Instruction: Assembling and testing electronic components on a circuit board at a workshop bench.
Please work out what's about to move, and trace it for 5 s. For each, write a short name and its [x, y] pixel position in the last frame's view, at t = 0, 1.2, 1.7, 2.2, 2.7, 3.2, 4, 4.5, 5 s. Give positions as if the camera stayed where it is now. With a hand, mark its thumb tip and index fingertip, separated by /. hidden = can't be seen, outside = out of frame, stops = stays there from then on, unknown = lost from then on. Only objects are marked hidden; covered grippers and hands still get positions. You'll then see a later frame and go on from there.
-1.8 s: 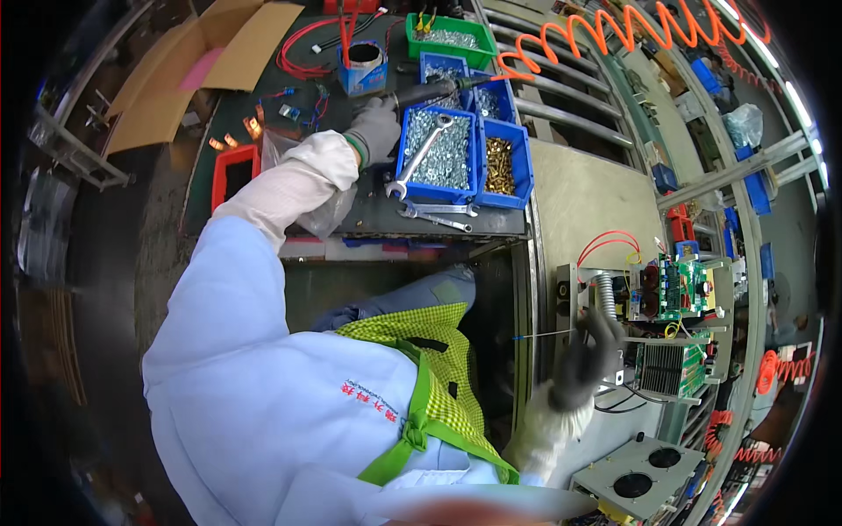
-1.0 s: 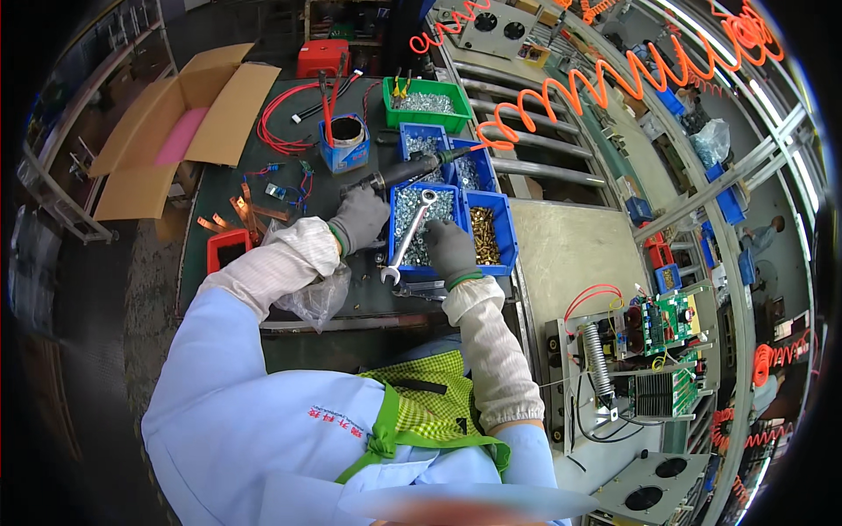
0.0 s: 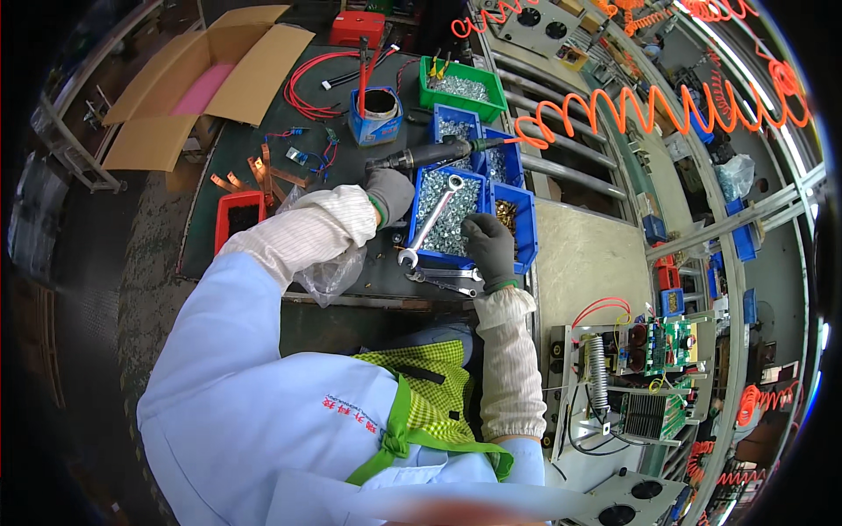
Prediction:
bent copper strip: hidden hidden hidden hidden hidden hidden [284, 180] [286, 159] [402, 214]
bent copper strip: hidden hidden hidden hidden hidden hidden [274, 131] [291, 143] [409, 196]
left hand: [397, 197]/[393, 195] [418, 181]/[422, 194] [428, 219]/[440, 224] [418, 198]/[436, 211] [312, 149]/[328, 144] [312, 181]/[301, 178] [291, 164]/[281, 161] [285, 186]/[279, 185] [271, 150]/[281, 139]
right hand: [466, 223]/[464, 223] [466, 216]/[463, 213] [441, 220]/[446, 206] [500, 232]/[500, 201] [501, 232]/[500, 218] [537, 227]/[530, 217] [541, 257]/[528, 249] [538, 265]/[526, 260] [539, 299]/[527, 286]

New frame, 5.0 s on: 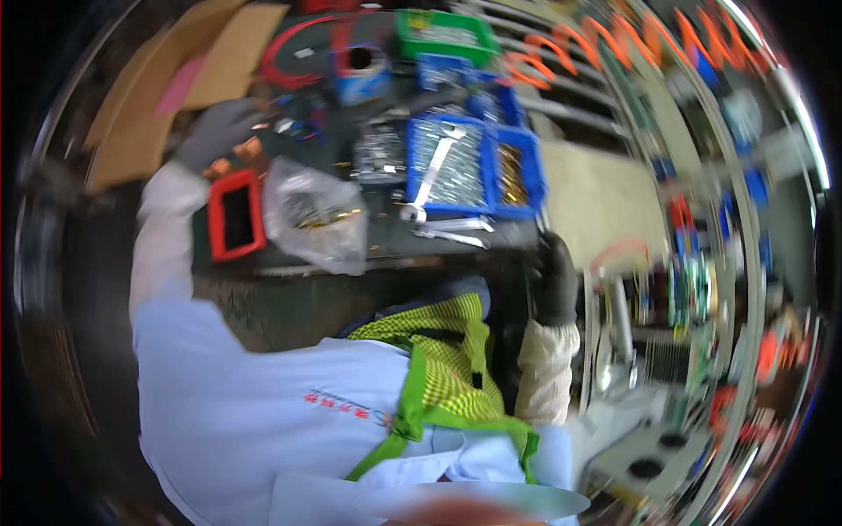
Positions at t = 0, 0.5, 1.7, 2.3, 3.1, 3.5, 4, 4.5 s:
bent copper strip: [397, 171] [624, 263] [671, 373] [685, 358] [676, 336] [678, 333] [681, 336] [679, 342]
bent copper strip: [402, 150] [634, 245] hidden [577, 227] stops
left hand: [252, 133]/[261, 120] [572, 277]/[576, 265] [666, 379]/[654, 375] [688, 374]/[686, 359] [675, 334]/[672, 325] [672, 334]/[668, 325] [669, 335]/[668, 326] [667, 339]/[667, 331]
right hand: [553, 243]/[540, 231] [553, 354]/[542, 343] [651, 385]/[662, 373] [667, 356]/[675, 355] [671, 377]/[672, 371] [694, 362]/[694, 360] [694, 345]/[698, 341] [691, 345]/[695, 341]

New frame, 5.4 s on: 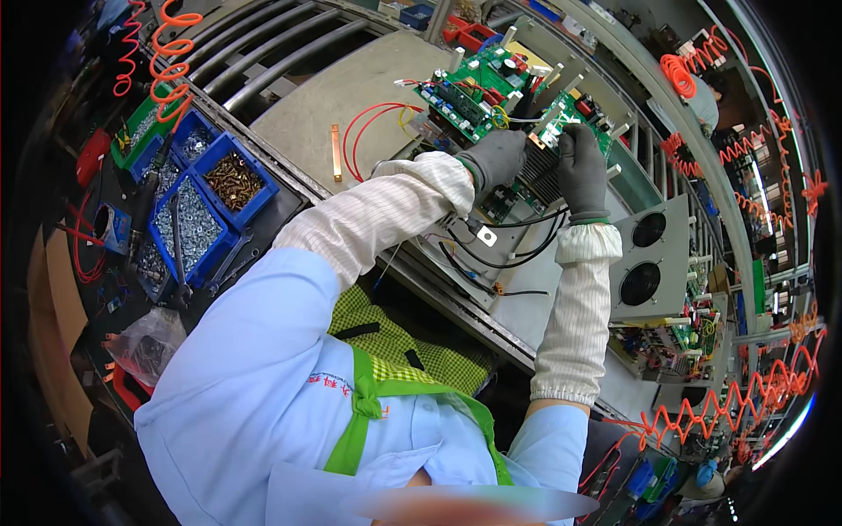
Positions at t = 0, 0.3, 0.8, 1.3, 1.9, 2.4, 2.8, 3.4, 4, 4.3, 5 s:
bent copper strip: [335, 153] [335, 153] [335, 153] [335, 153] [335, 153] [335, 153] [335, 153] [335, 153] [335, 153] [401, 164] [584, 217]
left hand: [522, 154]/[515, 147] [523, 159]/[517, 157] [526, 160]/[521, 153] [526, 159]/[521, 151] [528, 163]/[519, 154] [506, 173]/[495, 167] [500, 174]/[495, 169] [342, 71]/[355, 83] [339, 176]/[334, 170] [326, 130]/[324, 124] [596, 219]/[590, 233]
right hand: [564, 135]/[569, 131] [563, 138]/[567, 133] [560, 139]/[563, 133] [553, 139]/[556, 134] [555, 164]/[555, 148] [506, 185]/[515, 185] [511, 182]/[521, 182] [604, 281]/[598, 271] [577, 314]/[575, 298] [570, 281]/[569, 266] [570, 225]/[578, 214]

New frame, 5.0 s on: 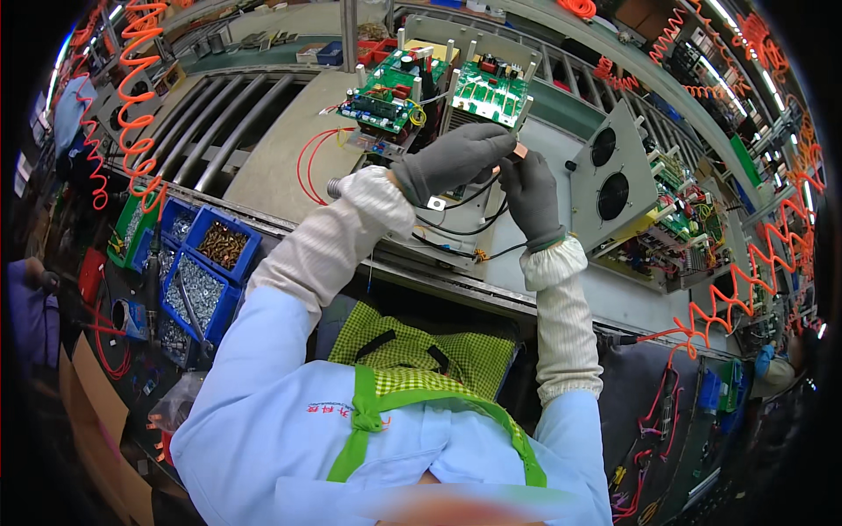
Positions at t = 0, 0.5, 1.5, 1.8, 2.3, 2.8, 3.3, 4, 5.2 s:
left hand: [511, 142]/[516, 157] [498, 142]/[506, 152] [500, 121]/[510, 133] [492, 114]/[504, 133] [513, 125]/[512, 140] [510, 127]/[511, 140] [511, 124]/[512, 138] [504, 133]/[511, 131] [226, 269]/[227, 264]
right hand: [507, 164]/[510, 151] [499, 158]/[504, 147] [489, 150]/[493, 147] [496, 145]/[497, 141] [522, 117]/[521, 112] [515, 117]/[511, 111] [507, 118]/[505, 113] [514, 125]/[511, 104] [502, 158]/[509, 169]

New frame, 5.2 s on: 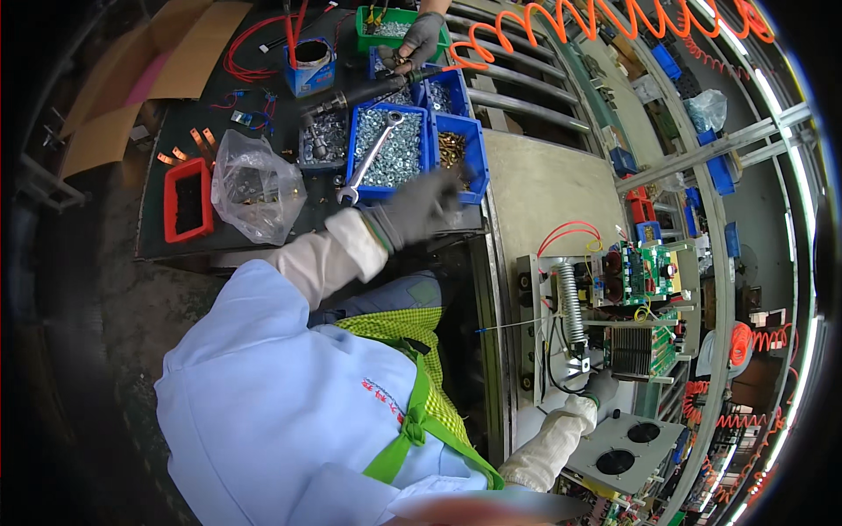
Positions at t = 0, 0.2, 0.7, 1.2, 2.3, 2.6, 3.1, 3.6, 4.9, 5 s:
small silver nuts and washers: hidden hidden hidden hidden [388, 281] [400, 280] [422, 277] [483, 348] hidden hidden
left hand: [454, 192]/[457, 190] [368, 86]/[382, 92] [360, 75]/[372, 78] [358, 96]/[371, 103] [401, 270]/[410, 273] [376, 295]/[381, 296] [434, 263]/[443, 274] [490, 354]/[505, 347] [510, 388]/[503, 398] [514, 389]/[506, 399]
right hand: [608, 366]/[600, 373] [608, 366]/[604, 373] [626, 382]/[620, 385] [479, 332]/[476, 317] [434, 277]/[439, 280] [433, 281]/[437, 286] [448, 307]/[454, 297] [483, 359]/[501, 349] [514, 394]/[512, 385] [518, 396]/[515, 389]

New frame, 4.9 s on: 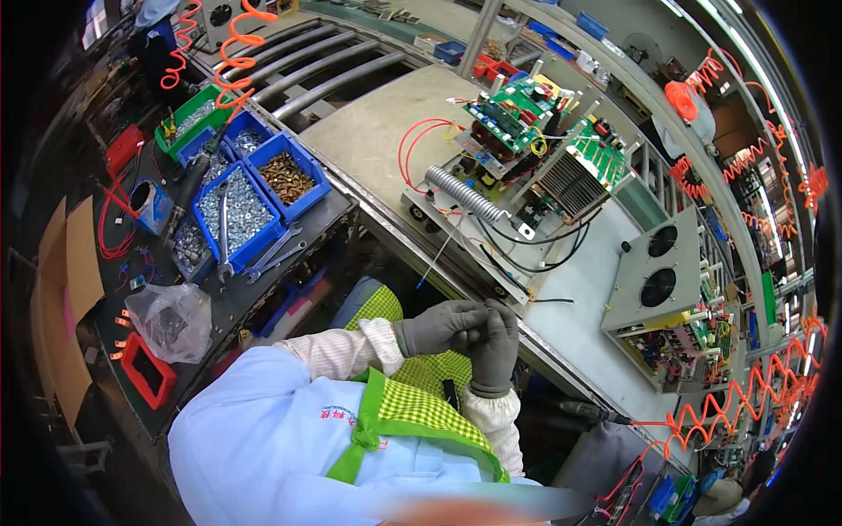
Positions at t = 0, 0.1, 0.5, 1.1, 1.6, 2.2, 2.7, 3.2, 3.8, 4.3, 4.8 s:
black pneumatic screwdriver: [592, 412] [592, 412] [592, 412] [592, 412] [592, 412] [592, 413] [681, 388] [678, 125] [662, 130] [649, 95] [649, 99]
small silver nuts and washers: hidden hidden [492, 285] hidden hidden [558, 179] hidden hidden hidden hidden hidden
left hand: [482, 310]/[486, 323] [485, 309]/[488, 322] [481, 278]/[491, 286] [505, 307]/[508, 302] [520, 313]/[523, 308] [555, 177]/[560, 176] [561, 163]/[563, 163] [561, 164]/[562, 165] [566, 163]/[566, 162] stops
right hand: [493, 312]/[485, 306] [497, 311]/[489, 307] [523, 295]/[518, 285] [517, 306]/[516, 300] [524, 322]/[527, 309] [575, 406]/[580, 409] [686, 383]/[702, 357] [668, 93]/[669, 96] [654, 100]/[662, 91] [632, 67]/[631, 72] [636, 73]/[631, 75]

